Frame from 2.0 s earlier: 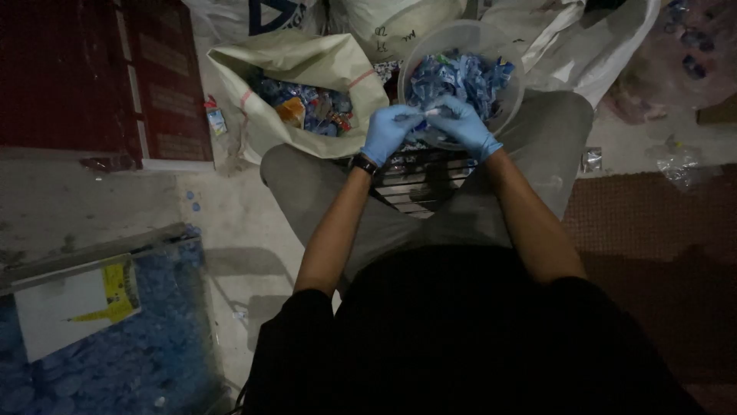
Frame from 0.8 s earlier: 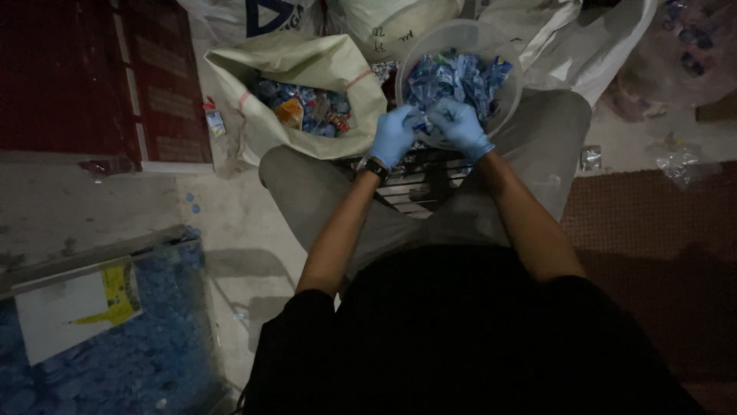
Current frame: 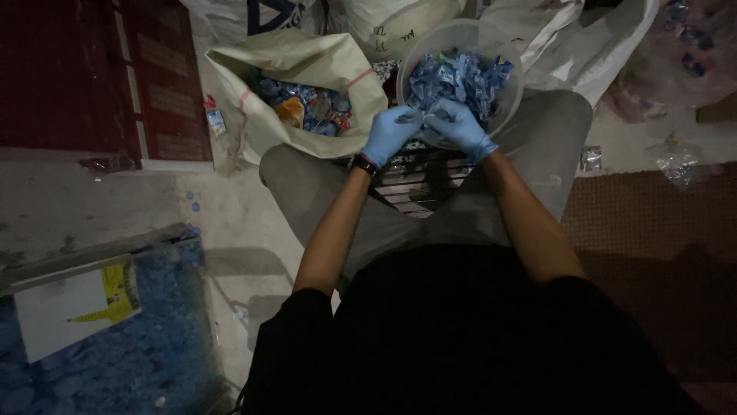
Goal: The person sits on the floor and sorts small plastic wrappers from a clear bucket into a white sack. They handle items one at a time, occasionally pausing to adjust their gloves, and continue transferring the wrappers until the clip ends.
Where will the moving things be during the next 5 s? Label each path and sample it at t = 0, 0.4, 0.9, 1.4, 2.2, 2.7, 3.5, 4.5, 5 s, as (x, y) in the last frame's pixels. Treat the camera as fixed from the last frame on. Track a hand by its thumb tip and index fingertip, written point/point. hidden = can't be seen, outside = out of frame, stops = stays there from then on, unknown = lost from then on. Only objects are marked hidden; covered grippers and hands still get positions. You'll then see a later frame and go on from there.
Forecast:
left hand: (420, 117)/(418, 117) (420, 121)/(418, 115) (422, 118)/(421, 113) (420, 120)/(418, 114) (412, 112)/(417, 114) (327, 125)/(324, 102) (363, 133)/(368, 122) (383, 126)/(382, 116) (409, 111)/(406, 110)
right hand: (429, 119)/(430, 118) (428, 121)/(428, 119) (433, 113)/(428, 110) (434, 114)/(428, 111) (427, 115)/(424, 118) (452, 102)/(449, 97) (443, 100)/(446, 94) (462, 96)/(460, 90) (455, 96)/(456, 90)

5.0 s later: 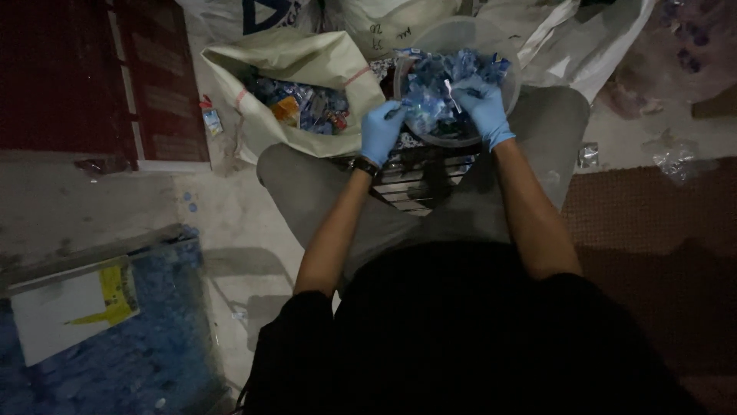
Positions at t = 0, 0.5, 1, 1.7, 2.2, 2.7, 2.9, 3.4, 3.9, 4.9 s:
blue plastic wrapper: (435, 101) (425, 111) (379, 101) hidden hidden hidden hidden hidden hidden hidden
blue plastic wrapper: hidden hidden (455, 96) (445, 98) (393, 93) hidden hidden hidden hidden hidden
blue plastic wrapper: hidden hidden hidden hidden hidden hidden hidden (447, 81) (404, 110) (408, 117)
left hand: (407, 109)/(404, 108) (417, 117)/(417, 113) (362, 104)/(362, 100) (377, 112)/(375, 95) (396, 106)/(383, 75) (340, 118)/(320, 93) (356, 125)/(347, 91) (379, 126)/(379, 103) (409, 121)/(400, 112) (395, 115)/(394, 113)
right hand: (453, 93)/(454, 87) (435, 111)/(431, 104) (469, 84)/(468, 84) (456, 90)/(456, 82) (463, 87)/(463, 84) (440, 93)/(448, 71) (453, 86)/(451, 70) (453, 91)/(453, 74) (418, 129)/(407, 99) (420, 113)/(422, 99)

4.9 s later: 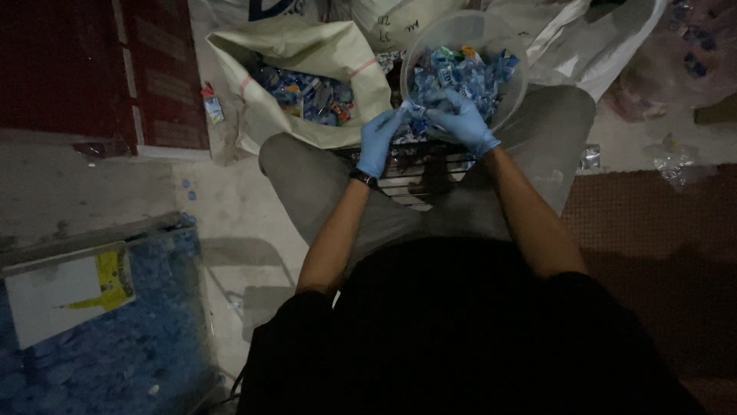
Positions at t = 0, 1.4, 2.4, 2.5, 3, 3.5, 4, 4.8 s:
blue plastic wrapper: (416, 116) (420, 117) (418, 121) (417, 126) (302, 97) hidden hidden hidden
left hand: (402, 114)/(401, 112) (421, 133)/(422, 122) (423, 126)/(417, 115) (416, 126)/(414, 117) (318, 106)/(301, 97) (365, 117)/(367, 98) (363, 117)/(365, 103) (417, 106)/(408, 79)
right hand: (428, 113)/(430, 99) (417, 119)/(417, 102) (423, 122)/(423, 115) (421, 125)/(422, 117) (475, 87)/(479, 76) (433, 122)/(439, 111) (428, 120)/(437, 106) (451, 97)/(444, 90)

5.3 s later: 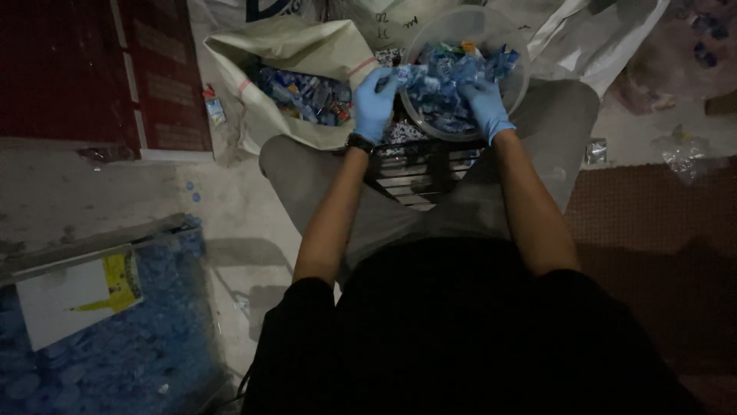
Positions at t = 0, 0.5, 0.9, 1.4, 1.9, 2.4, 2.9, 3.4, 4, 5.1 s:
white woven sack with red stripes: (299, 86) (299, 86) (299, 86) (299, 86) (299, 86) (299, 86) (298, 89) (283, 67) (282, 80) (285, 75)
blue plastic wrapper: (411, 77) (294, 86) hidden hidden hidden hidden hidden hidden hidden hidden
blue plastic wrapper: hidden hidden hidden (444, 80) (418, 79) (330, 81) hidden hidden hidden hidden
blue wrapper with white lettering: hidden hidden hidden hidden hidden (458, 84) (456, 83) (460, 83) (456, 80) (432, 71)
left hand: (397, 82)/(395, 73) (297, 91)/(299, 90) (344, 96)/(339, 82) (427, 81)/(428, 72) (396, 77)/(398, 68) (311, 80)/(307, 71) (370, 128)/(359, 109) (307, 96)/(308, 83) (358, 97)/(355, 100) (386, 79)/(383, 69)
right hand: (462, 87)/(460, 87) (465, 84)/(465, 81) (467, 79)/(458, 71) (459, 88)/(450, 83) (466, 80)/(461, 75) (471, 79)/(467, 77) (468, 80)/(462, 78) (472, 81)/(468, 78) (464, 77)/(464, 73) (467, 81)/(461, 75)

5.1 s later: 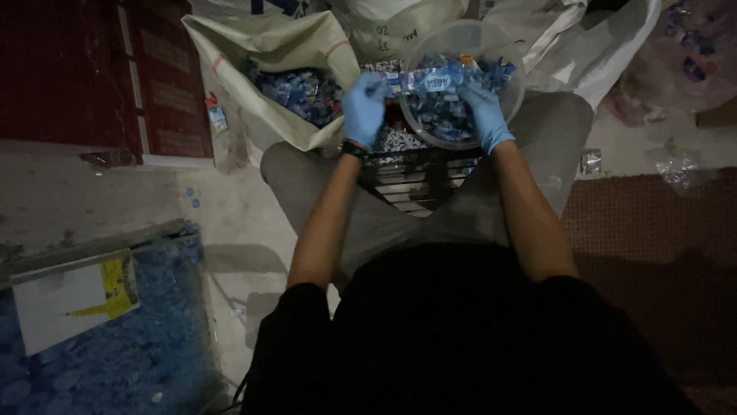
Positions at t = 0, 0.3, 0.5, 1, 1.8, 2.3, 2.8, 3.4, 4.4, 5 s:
blue plastic wrapper: hidden hidden hidden (460, 86) (451, 88) (444, 94) (435, 102) (433, 91) (432, 101) (407, 108)
left hand: (383, 88)/(381, 79) (365, 96)/(366, 92) (395, 112)/(400, 103) (439, 122)/(437, 80) (436, 101)/(438, 68) (430, 94)/(436, 83) (429, 97)/(435, 83) (416, 97)/(416, 75) (429, 104)/(429, 94) (415, 104)/(412, 92)
right hand: (462, 91)/(457, 85) (465, 88)/(458, 82) (466, 89)/(459, 84) (482, 84)/(478, 85) (471, 91)/(461, 91) (458, 93)/(452, 71) (441, 110)/(435, 96) (452, 95)/(451, 91) (433, 97)/(429, 86) (443, 95)/(446, 94)

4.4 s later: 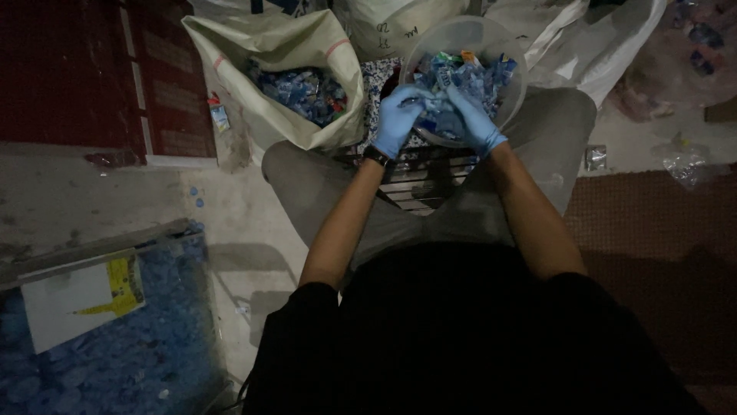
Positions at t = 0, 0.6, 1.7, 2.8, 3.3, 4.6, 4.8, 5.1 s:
blue plastic wrapper: (432, 100) (407, 108) hidden hidden hidden hidden hidden hidden
left hand: (429, 103)/(429, 93) (415, 104)/(412, 91) (392, 155)/(395, 149) (393, 151)/(394, 150) (391, 153)/(395, 146) (388, 142)/(394, 134) (399, 120)/(403, 107) (431, 99)/(431, 91)
right hand: (433, 97)/(429, 86) (443, 93)/(446, 93) (435, 119)/(441, 119) (442, 121)/(437, 108) (477, 57)/(473, 44) (453, 84)/(455, 81) (454, 91)/(457, 100) (456, 91)/(456, 99)

